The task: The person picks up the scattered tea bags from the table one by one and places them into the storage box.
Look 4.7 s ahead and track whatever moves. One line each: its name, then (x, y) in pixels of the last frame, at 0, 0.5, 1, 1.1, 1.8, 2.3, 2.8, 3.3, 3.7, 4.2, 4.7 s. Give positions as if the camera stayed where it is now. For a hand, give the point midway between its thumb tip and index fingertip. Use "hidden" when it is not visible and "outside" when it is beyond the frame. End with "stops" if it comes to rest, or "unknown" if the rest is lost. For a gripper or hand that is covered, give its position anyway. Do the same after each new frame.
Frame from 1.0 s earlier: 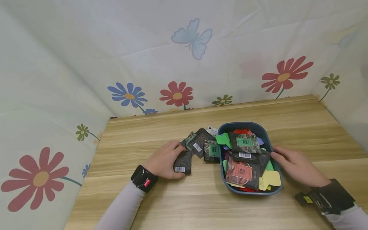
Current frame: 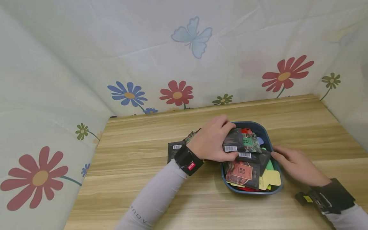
black tea bag with barcode: (233, 141) (252, 132) (251, 135) stops
black tea bag with barcode: (175, 152) (175, 152) (175, 152) (175, 152) (178, 152) (179, 152) (179, 152) (182, 148) (201, 142) (237, 134) (235, 137)
left hand: (238, 140) (257, 132) (260, 137) (256, 138) (207, 145) (187, 149) (185, 149) (189, 147) (207, 141) (244, 132) (231, 135)

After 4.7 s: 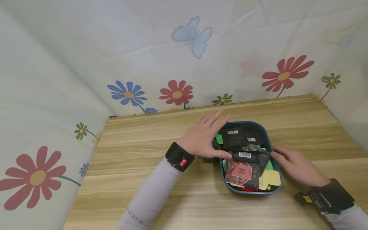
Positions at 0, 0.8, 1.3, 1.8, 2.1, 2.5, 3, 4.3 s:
green-label black tea bag: hidden (211, 150) (213, 152) (205, 147) (199, 139) (223, 148) (244, 168) (244, 168)
left hand: (231, 135) (215, 146) (217, 151) (209, 145) (203, 138) (227, 147) (249, 164) (204, 140)

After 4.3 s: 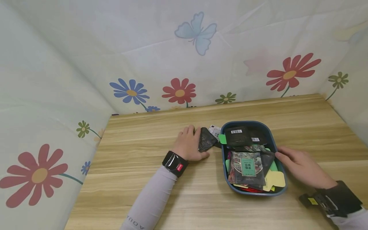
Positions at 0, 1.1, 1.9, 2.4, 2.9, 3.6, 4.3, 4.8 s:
black tea bag with barcode: (205, 140) (206, 139) (243, 164) (242, 166) stops
green-label black tea bag: (188, 142) (188, 142) (188, 142) (188, 142) (188, 142) (193, 144) stops
left hand: (207, 140) (209, 136) (251, 161) (252, 166) (229, 152) (222, 140) (200, 140) (199, 141)

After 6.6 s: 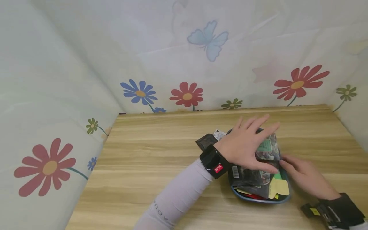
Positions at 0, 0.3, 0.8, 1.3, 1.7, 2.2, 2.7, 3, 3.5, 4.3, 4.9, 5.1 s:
black tea bag with barcode: (206, 142) (210, 143) (213, 145) (214, 145) (214, 147) (213, 139) (250, 156) (267, 161) (261, 170) stops
white-label black tea bag: (219, 135) (219, 135) (219, 135) (219, 135) (219, 135) (219, 135) (219, 135) (219, 135) (219, 135) (219, 135) (223, 144) (223, 144)
left hand: (276, 144) (249, 137) (215, 140) (215, 143) (213, 146) (215, 138) (253, 153) (269, 157) (264, 154) (223, 133) (227, 142) (226, 142)

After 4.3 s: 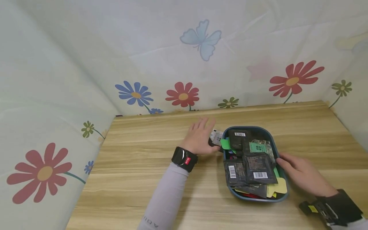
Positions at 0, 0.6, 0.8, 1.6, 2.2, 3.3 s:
white-label black tea bag: (216, 138) (219, 144) (219, 144) (218, 144) (218, 143) (221, 132)
left hand: (219, 133) (224, 141) (224, 142) (220, 144) (220, 144) (224, 132)

